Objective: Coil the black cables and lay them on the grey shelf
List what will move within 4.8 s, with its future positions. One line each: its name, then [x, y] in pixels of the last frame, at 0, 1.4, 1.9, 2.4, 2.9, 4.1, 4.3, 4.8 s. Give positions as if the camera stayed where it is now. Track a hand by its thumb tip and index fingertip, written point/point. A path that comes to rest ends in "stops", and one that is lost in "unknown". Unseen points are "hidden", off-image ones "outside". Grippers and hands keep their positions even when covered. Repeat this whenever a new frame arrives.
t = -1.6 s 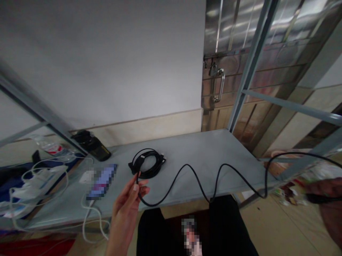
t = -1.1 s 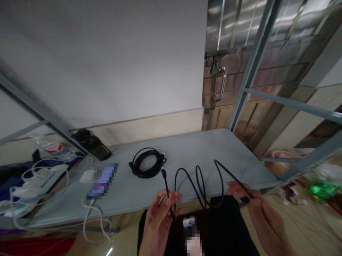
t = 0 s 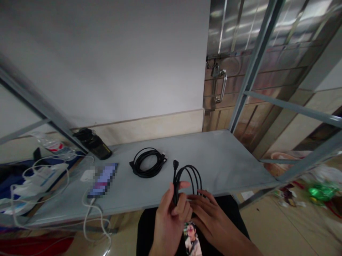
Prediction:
bundle of coiled black cables: [148, 163] [155, 163] [199, 156] [206, 155] stops
left hand: [174, 184]/[188, 185] [131, 163]/[131, 161] [135, 163]/[134, 161] [136, 163]/[134, 162] stops
right hand: [191, 214]/[185, 211] [162, 181]/[165, 173] [210, 173]/[209, 167] [231, 156]/[234, 152] stops

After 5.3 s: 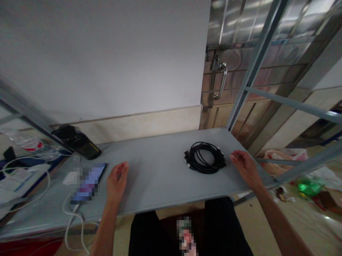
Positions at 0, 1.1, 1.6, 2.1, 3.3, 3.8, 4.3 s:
black cable: hidden hidden hidden hidden [211, 145] [204, 153] [192, 167]
left hand: [128, 166]/[127, 164] [128, 165]/[127, 164] [128, 166]/[127, 164] [128, 165]/[127, 164] [128, 166]/[128, 165] [127, 166]/[127, 164] [165, 220]/[164, 197]
right hand: [231, 156]/[233, 154] [231, 156]/[233, 154] [231, 156]/[233, 154] [215, 165]/[221, 155] [212, 150]/[212, 153] unknown

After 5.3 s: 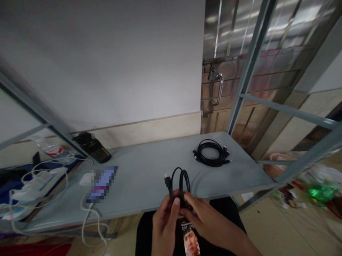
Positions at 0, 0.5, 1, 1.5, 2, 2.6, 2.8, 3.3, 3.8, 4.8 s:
black cable: [180, 186] [183, 177] [185, 182] [161, 193] [166, 178] [164, 173] [163, 172] [153, 169] stops
left hand: [178, 199]/[180, 192] [120, 190]/[128, 186] [125, 193]/[134, 188] [155, 182]/[162, 178] [157, 176]/[157, 173] [161, 181]/[161, 173] [167, 186]/[167, 178] [159, 179]/[160, 176] [156, 179]/[156, 176] [157, 179]/[157, 175]
right hand: [182, 210]/[177, 205] [247, 170]/[239, 170] unknown

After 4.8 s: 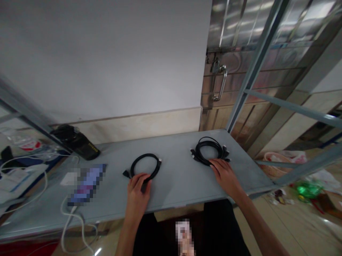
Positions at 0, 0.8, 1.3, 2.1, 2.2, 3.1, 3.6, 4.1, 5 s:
black cable: hidden hidden [218, 133] [173, 177] [175, 179] [185, 186] [195, 204] [194, 190] [165, 190]
left hand: [150, 180]/[151, 176] [148, 180]/[150, 177] [148, 180]/[148, 178] [172, 204]/[175, 184] [170, 206]/[171, 188] [144, 205]/[137, 193] [92, 206]/[105, 198] [112, 203]/[126, 196] [161, 180]/[162, 171]
right hand: [212, 166]/[208, 161] [212, 166]/[208, 163] [224, 128]/[223, 132] [192, 176]/[189, 170] [181, 197]/[178, 193] [268, 178]/[257, 172] unknown

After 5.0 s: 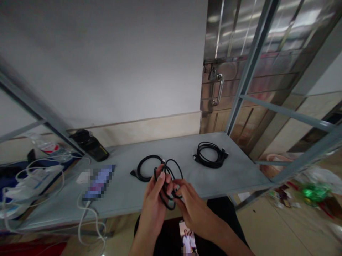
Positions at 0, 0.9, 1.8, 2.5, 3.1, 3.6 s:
black cable: [169, 183] [153, 168] [151, 165] [146, 164] stops
left hand: [166, 173]/[166, 167] [147, 173]/[140, 163] [159, 176]/[157, 168] [150, 174]/[153, 167] [153, 174]/[152, 166] [154, 174]/[153, 167]
right hand: [177, 201]/[172, 197] [168, 177]/[162, 175] [170, 169]/[168, 159] [169, 171]/[165, 163] [209, 168]/[208, 163] [211, 165]/[209, 164]

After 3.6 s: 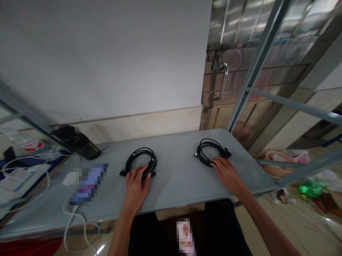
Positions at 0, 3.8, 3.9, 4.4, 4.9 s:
left hand: [149, 175]/[148, 167] [156, 199]/[161, 192] [157, 198]/[159, 187] [176, 196]/[180, 187] [157, 197]/[166, 209]
right hand: [212, 165]/[210, 164] [238, 247]/[216, 249] [232, 254]/outside [206, 228]/[192, 229] [208, 223]/[207, 194]

